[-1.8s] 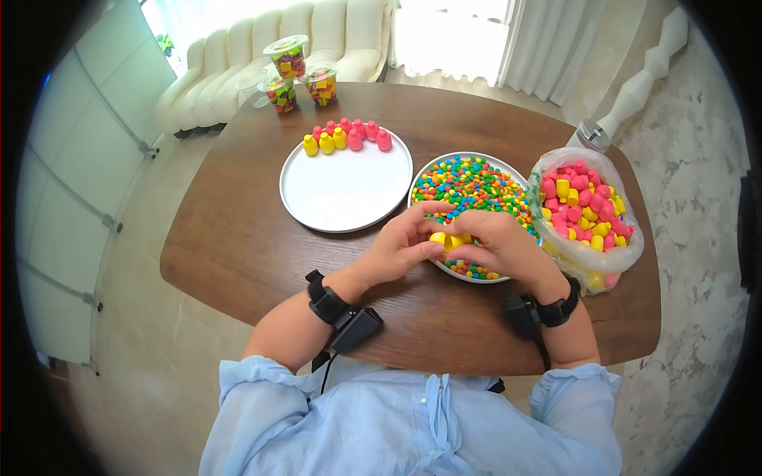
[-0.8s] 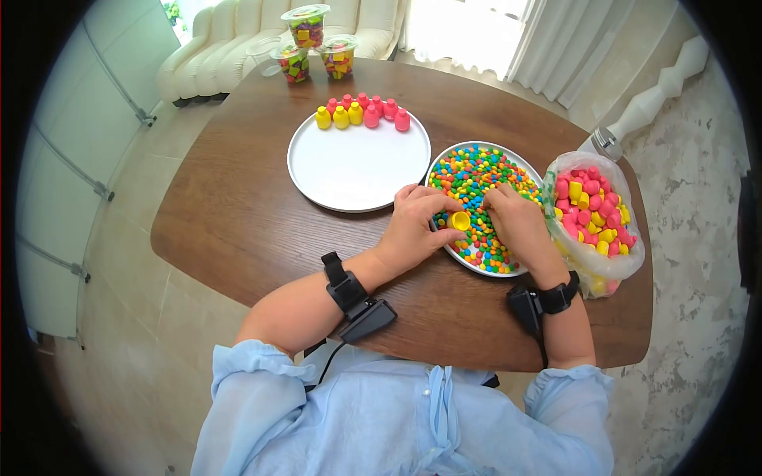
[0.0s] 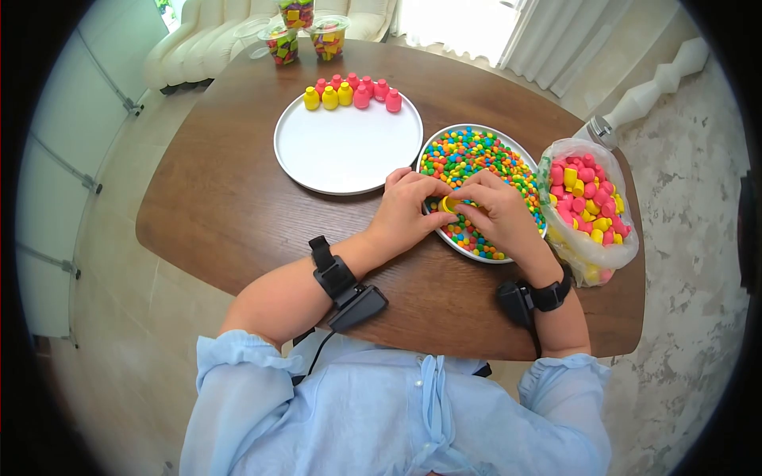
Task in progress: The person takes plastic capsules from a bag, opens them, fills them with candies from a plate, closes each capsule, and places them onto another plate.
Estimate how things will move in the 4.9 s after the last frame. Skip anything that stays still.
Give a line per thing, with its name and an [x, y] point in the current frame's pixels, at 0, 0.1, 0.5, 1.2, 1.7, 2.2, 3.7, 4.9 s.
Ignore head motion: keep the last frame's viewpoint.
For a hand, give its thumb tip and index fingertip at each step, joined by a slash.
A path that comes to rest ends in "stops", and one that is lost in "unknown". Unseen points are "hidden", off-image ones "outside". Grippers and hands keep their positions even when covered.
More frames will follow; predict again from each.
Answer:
yellow capsule lid: hidden hidden hidden hidden hidden hidden [495, 195] [471, 197]
left hand: [449, 219]/[446, 195] [448, 219]/[445, 195] [447, 220]/[444, 194] [447, 223]/[447, 196] [448, 221]/[448, 196] [447, 219]/[443, 176] [451, 214]/[453, 185] [447, 208]/[450, 182]
right hand: [461, 208]/[460, 200] [466, 202]/[466, 192] [477, 200]/[480, 196] [469, 199]/[469, 189] [479, 205]/[481, 200] [456, 205]/[453, 186] [490, 196]/[489, 189] [461, 190]/[455, 149]

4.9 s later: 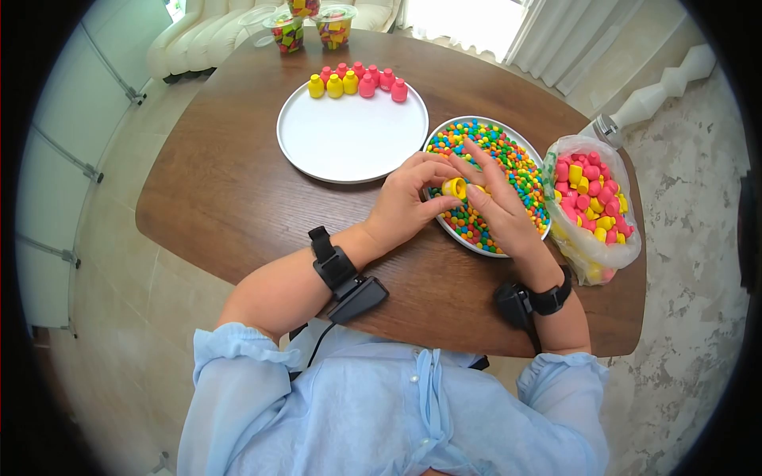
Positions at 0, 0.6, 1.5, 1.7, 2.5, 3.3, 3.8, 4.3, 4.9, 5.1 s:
yellow capsule body: [454, 188] [456, 206] [442, 149] [394, 104] [382, 91] stops
yellow capsule lid: [479, 190] [465, 208] [441, 139] [396, 97] [383, 82] stops
pink capsule body: hidden hidden hidden hidden hidden [568, 163] [472, 201] [470, 197] [464, 197] [463, 198]
pink capsule lid: hidden hidden hidden hidden hidden hidden [486, 194] [506, 178] [506, 184] [506, 186]
left hand: [454, 201]/[458, 175] [457, 218]/[459, 193] [447, 163]/[441, 141] [398, 113]/[393, 96] [379, 102]/[370, 91] [486, 206]/[483, 193] [477, 216]/[471, 191] [475, 207]/[470, 177] [467, 213]/[463, 188] [463, 212]/[461, 188]
right hand: [468, 184]/[464, 143] [459, 189]/[452, 147] [499, 168]/[491, 139] [488, 193]/[487, 164] [581, 171]/[583, 166] [565, 163]/[571, 151] [477, 196]/[489, 193] [494, 177]/[495, 179] [481, 190]/[480, 183] [485, 187]/[487, 185]

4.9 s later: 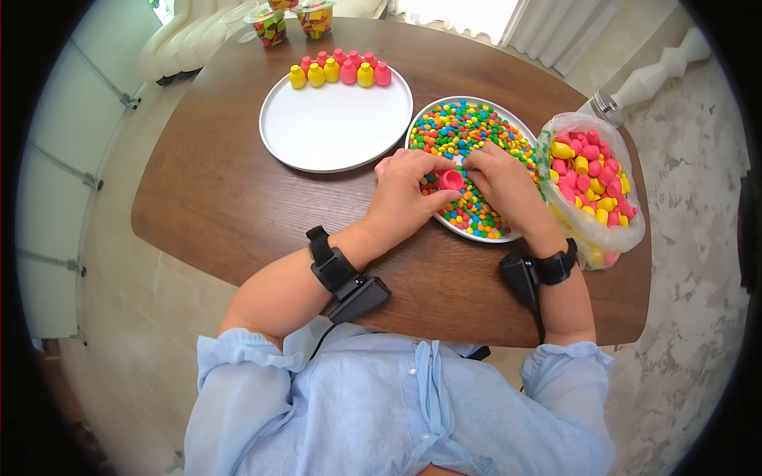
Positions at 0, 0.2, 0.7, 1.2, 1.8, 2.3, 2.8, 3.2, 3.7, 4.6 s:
pink capsule lid: [494, 165] [493, 167] [492, 172] [490, 173] [486, 177] [482, 177] [490, 171] [488, 175] [482, 189] [467, 163]
right hand: [471, 173]/[470, 165] [474, 170]/[477, 167] [474, 167]/[478, 163] [476, 169]/[479, 163] [466, 176]/[468, 169] [465, 181]/[470, 172] [473, 173]/[476, 163] [473, 175]/[475, 167] [477, 196]/[479, 189] [465, 172]/[465, 157]

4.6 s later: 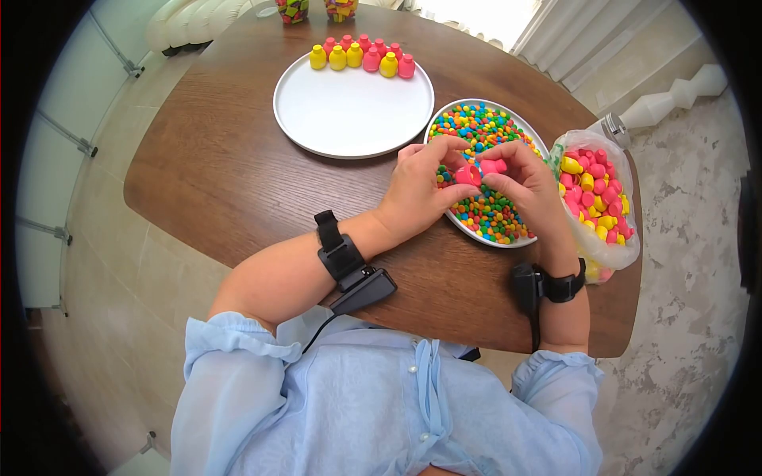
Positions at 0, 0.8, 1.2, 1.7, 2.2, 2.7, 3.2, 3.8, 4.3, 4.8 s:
pink capsule body: [468, 177] [465, 180] [462, 153] [403, 85] [402, 79] [417, 78] stops
pink capsule lid: [492, 167] [479, 178] [472, 143] [406, 76] [412, 72] [419, 69] stops
yellow capsule body: hidden hidden hidden hidden [578, 166] [570, 163] [532, 169] [493, 183] [486, 188] [483, 192]
yellow capsule lid: hidden hidden hidden hidden hidden hidden [545, 171] [503, 185] [512, 185] [530, 183]
left hand: [474, 188]/[467, 158] [470, 193]/[463, 149] [469, 168]/[470, 136] [409, 95]/[399, 77] [415, 91]/[401, 72] [455, 126]/[452, 110] [494, 196]/[494, 164] [485, 200]/[484, 176] [483, 204]/[489, 176] [481, 208]/[489, 180]
right hand: [485, 175]/[486, 160] [474, 187]/[474, 170] [489, 179]/[494, 151] [566, 158]/[568, 148] [594, 166]/[595, 163] [574, 169]/[577, 161] [537, 176]/[540, 161] [482, 186]/[493, 172] [493, 182]/[489, 160] [526, 181]/[522, 183]

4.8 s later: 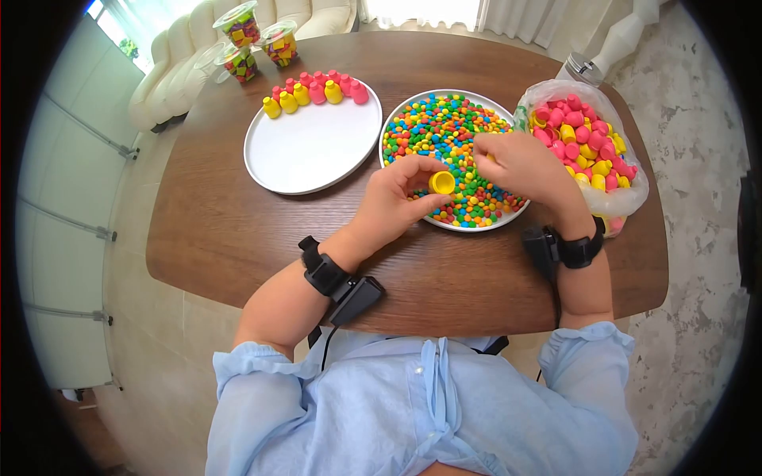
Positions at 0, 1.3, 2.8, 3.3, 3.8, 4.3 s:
yellow capsule lid: [489, 158] hidden [469, 162] [467, 160] [465, 158] [460, 166]
right hand: [483, 157]/[483, 160] [465, 170]/[466, 162] [451, 172]/[452, 162] [465, 179]/[467, 172] [453, 169]/[450, 146] [460, 182]/[454, 160]

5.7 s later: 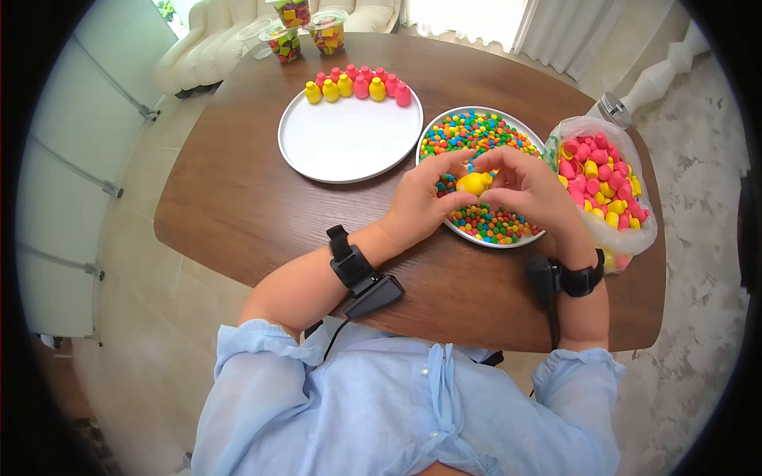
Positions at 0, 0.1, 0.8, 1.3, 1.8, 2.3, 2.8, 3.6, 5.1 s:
yellow capsule body: [469, 184] [460, 166] [382, 102] stops
yellow capsule lid: [483, 180] [468, 156] [382, 94] [386, 89] stops
pink capsule body: hidden hidden hidden hidden hidden [505, 169] [465, 189] [458, 180] [463, 192]
pink capsule lid: hidden hidden hidden hidden hidden [512, 158] [480, 183] hidden [503, 185]
left hand: [472, 200]/[467, 157] [464, 182]/[459, 151] [388, 111]/[375, 97] [396, 108]/[379, 91] [476, 181]/[472, 168] [489, 197]/[477, 173] [475, 203]/[467, 182] [461, 194]/[459, 167] [465, 206]/[458, 182]
right hand: [484, 198]/[478, 171] [492, 189]/[490, 158] [505, 202]/[504, 176] [577, 165]/[576, 156] [586, 192]/[587, 177] [505, 174]/[503, 153] [465, 193]/[472, 180] [491, 192]/[496, 183] [475, 189]/[478, 182]

